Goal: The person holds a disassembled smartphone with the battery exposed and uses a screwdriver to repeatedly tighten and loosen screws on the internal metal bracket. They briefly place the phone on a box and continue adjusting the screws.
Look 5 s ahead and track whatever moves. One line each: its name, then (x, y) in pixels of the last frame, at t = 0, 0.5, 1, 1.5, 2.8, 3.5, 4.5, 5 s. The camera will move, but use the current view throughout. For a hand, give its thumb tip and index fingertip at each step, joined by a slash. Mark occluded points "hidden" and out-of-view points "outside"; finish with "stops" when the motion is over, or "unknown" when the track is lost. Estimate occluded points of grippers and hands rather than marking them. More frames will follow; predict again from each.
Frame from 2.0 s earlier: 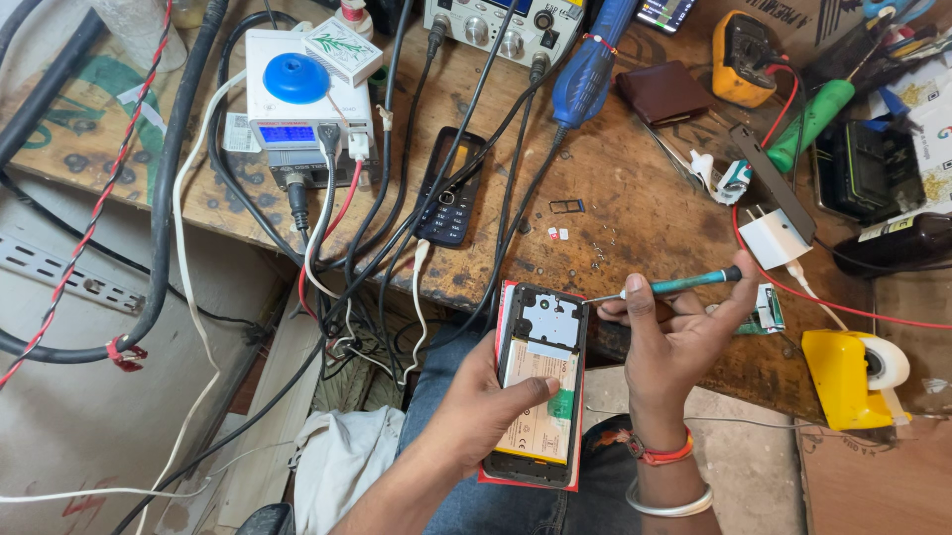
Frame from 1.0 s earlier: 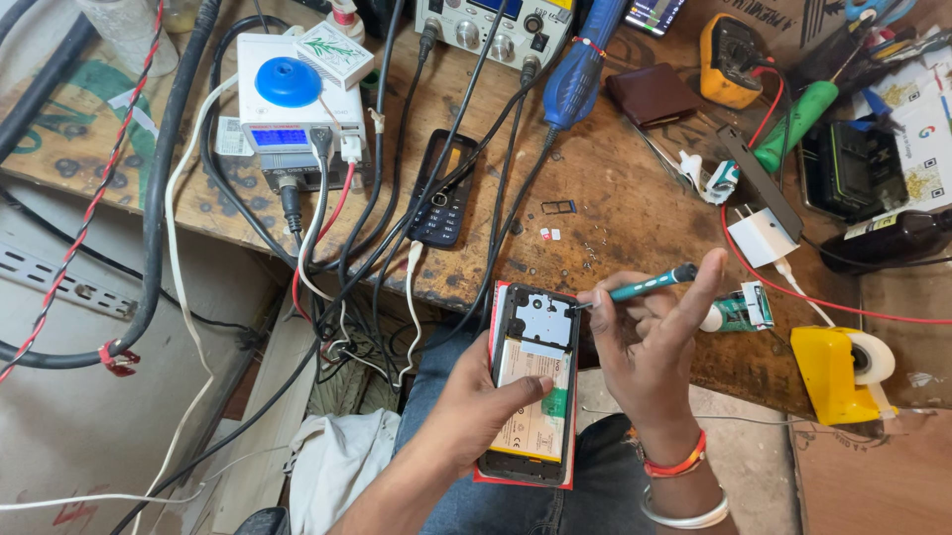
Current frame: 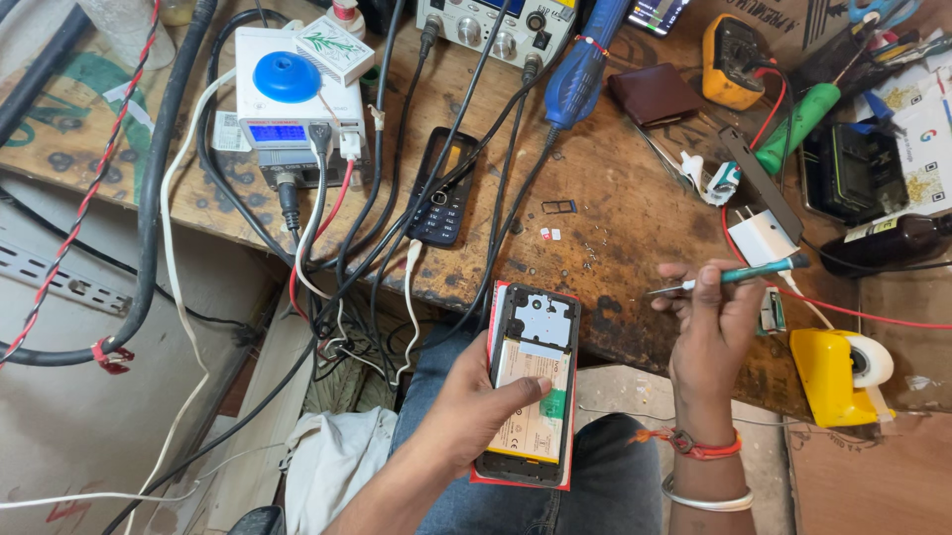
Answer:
teal precision screwdriver: (730, 276) (712, 293) (707, 291) (702, 286) (654, 281) (653, 286) (621, 289) (619, 281)
right hand: (714, 269)/(718, 263) (687, 286)/(698, 284) (681, 284)/(692, 282) (674, 277)/(738, 257) (624, 277)/(729, 248) (615, 282)/(726, 255) (621, 293)/(637, 251) (596, 279)/(628, 247)

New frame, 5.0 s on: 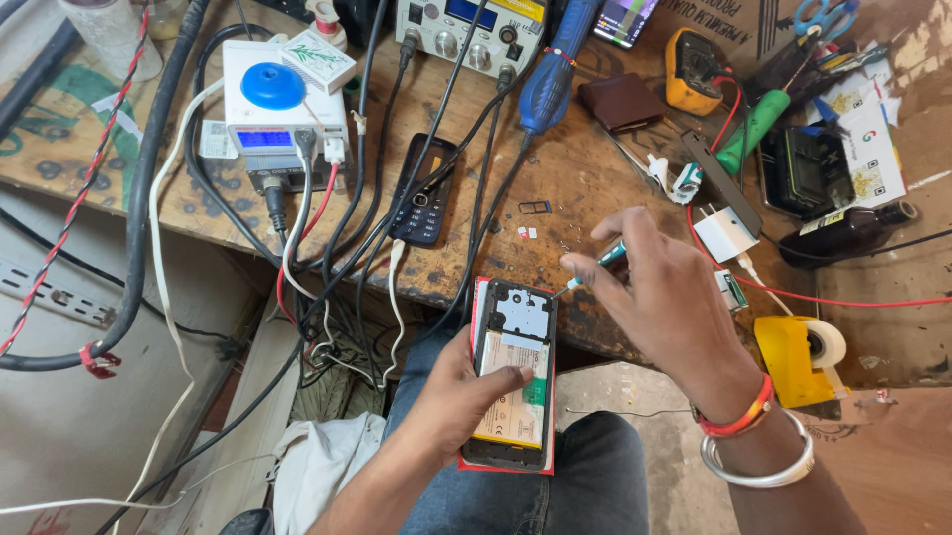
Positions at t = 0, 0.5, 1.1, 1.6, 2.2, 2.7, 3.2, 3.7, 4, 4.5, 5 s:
teal precision screwdriver: (593, 269) (583, 262) (590, 259) (590, 275) (604, 265) (587, 270) (590, 265) (567, 261) (564, 261) (565, 259) (573, 273)
right hand: (573, 268)/(601, 238) (572, 273)/(582, 237) (573, 286)/(628, 223) (579, 293)/(629, 240) (575, 287)/(646, 220) (571, 290)/(628, 225) (563, 283)/(654, 227) (547, 280)/(613, 217) (545, 275)/(611, 208) (546, 282)/(613, 209) (551, 295)/(623, 231)

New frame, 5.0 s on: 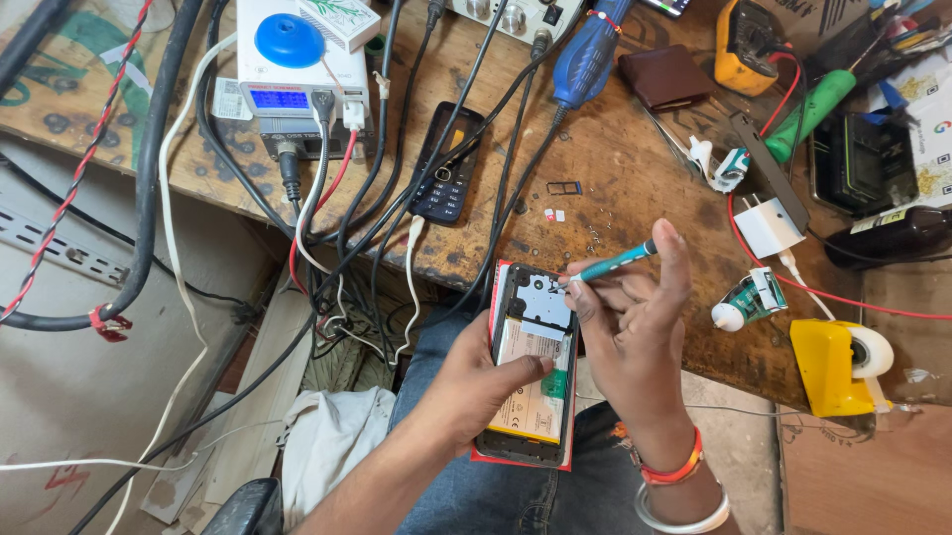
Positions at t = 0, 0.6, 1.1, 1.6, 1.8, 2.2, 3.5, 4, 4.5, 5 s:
teal precision screwdriver: (604, 267) (598, 265) (683, 239) (661, 236) (661, 236) (656, 235) (637, 228) (588, 256) (584, 258) (549, 250)
right hand: (576, 289)/(665, 224) (575, 281)/(658, 218) (652, 239)/(769, 222) (627, 243)/(727, 215) (628, 239)/(731, 213) (626, 239)/(740, 207) (603, 236)/(721, 200) (557, 267)/(661, 214) (554, 272)/(654, 220) (528, 274)/(593, 210)

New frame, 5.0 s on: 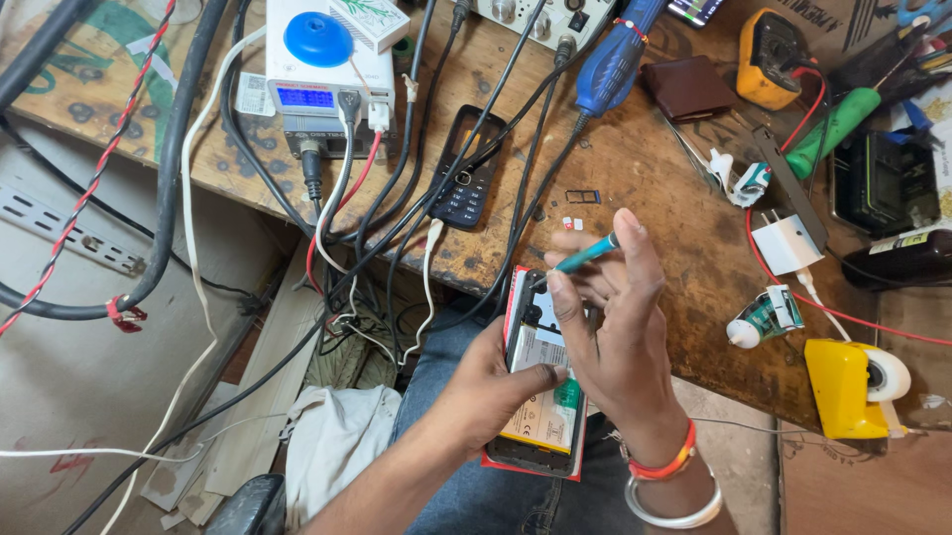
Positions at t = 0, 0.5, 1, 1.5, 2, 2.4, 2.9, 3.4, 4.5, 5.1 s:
teal precision screwdriver: (577, 260) (567, 261) (550, 257) (555, 254) (564, 263) (548, 265) (568, 268) (677, 234) (667, 300) (637, 321)
right hand: (552, 283)/(625, 222) (546, 277)/(615, 209) (531, 270)/(587, 199) (539, 276)/(591, 204) (543, 285)/(605, 226) (532, 281)/(573, 210) (553, 284)/(628, 224) (646, 244)/(747, 216) (639, 308)/(749, 279) (612, 329)/(712, 298)

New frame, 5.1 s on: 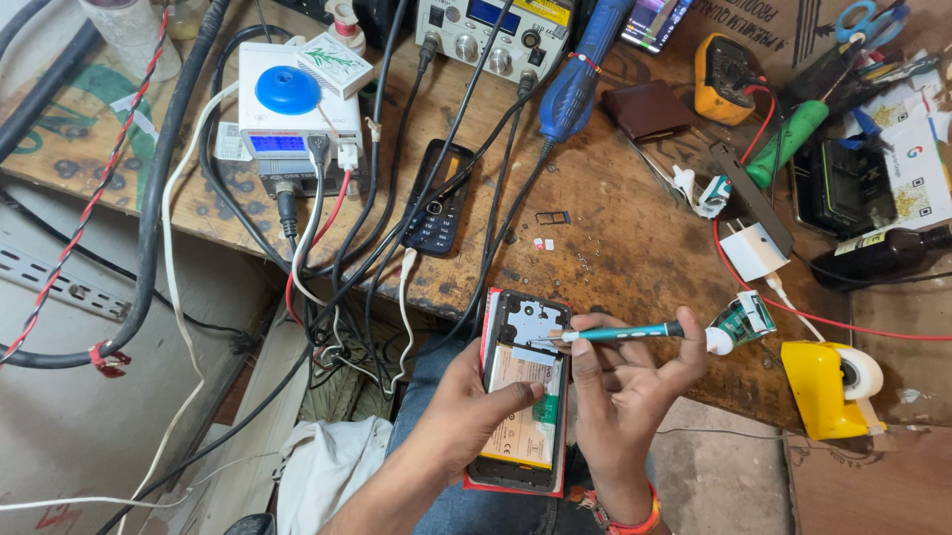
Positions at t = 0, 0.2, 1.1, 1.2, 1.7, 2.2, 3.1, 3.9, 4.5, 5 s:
teal precision screwdriver: (607, 334) (607, 336) (560, 321) (561, 320) (553, 329) (556, 323) (560, 317) (672, 277) (674, 282) (651, 338)
right hand: (584, 344)/(675, 308) (582, 348)/(675, 309) (546, 335)/(603, 277) (542, 340)/(599, 275) (530, 344)/(581, 281) (539, 340)/(598, 271) (541, 345)/(597, 273) (643, 277)/(747, 254) (647, 281)/(746, 258) (625, 336)/(726, 313)

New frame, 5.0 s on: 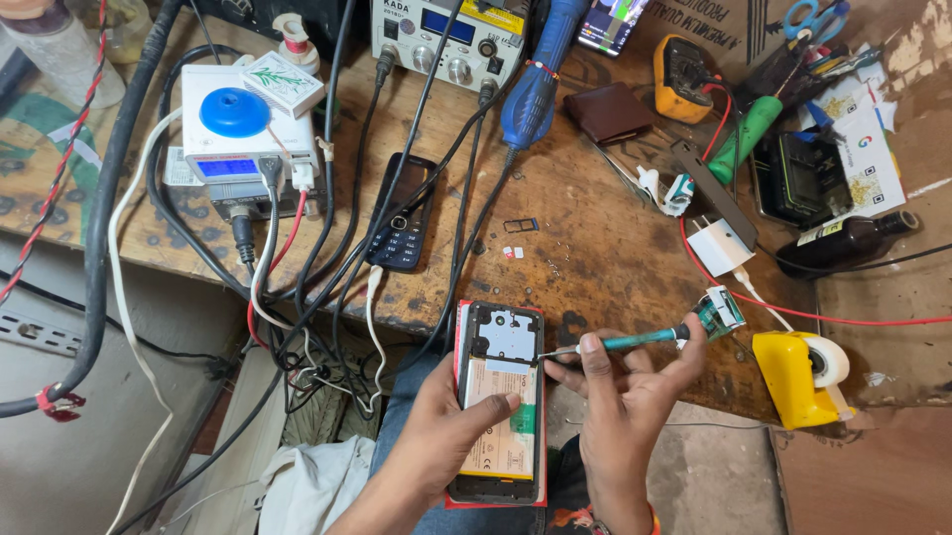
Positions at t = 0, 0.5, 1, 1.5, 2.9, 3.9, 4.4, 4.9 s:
teal precision screwdriver: (617, 343) (611, 343) (610, 343) (610, 344) (605, 353) (576, 345) (567, 343) (569, 336)
right hand: (592, 343)/(688, 313) (587, 344)/(682, 312) (585, 344)/(680, 312) (584, 345)/(681, 315) (571, 358)/(679, 325) (563, 351)/(601, 313) (551, 358)/(593, 293) (553, 352)/(597, 290)

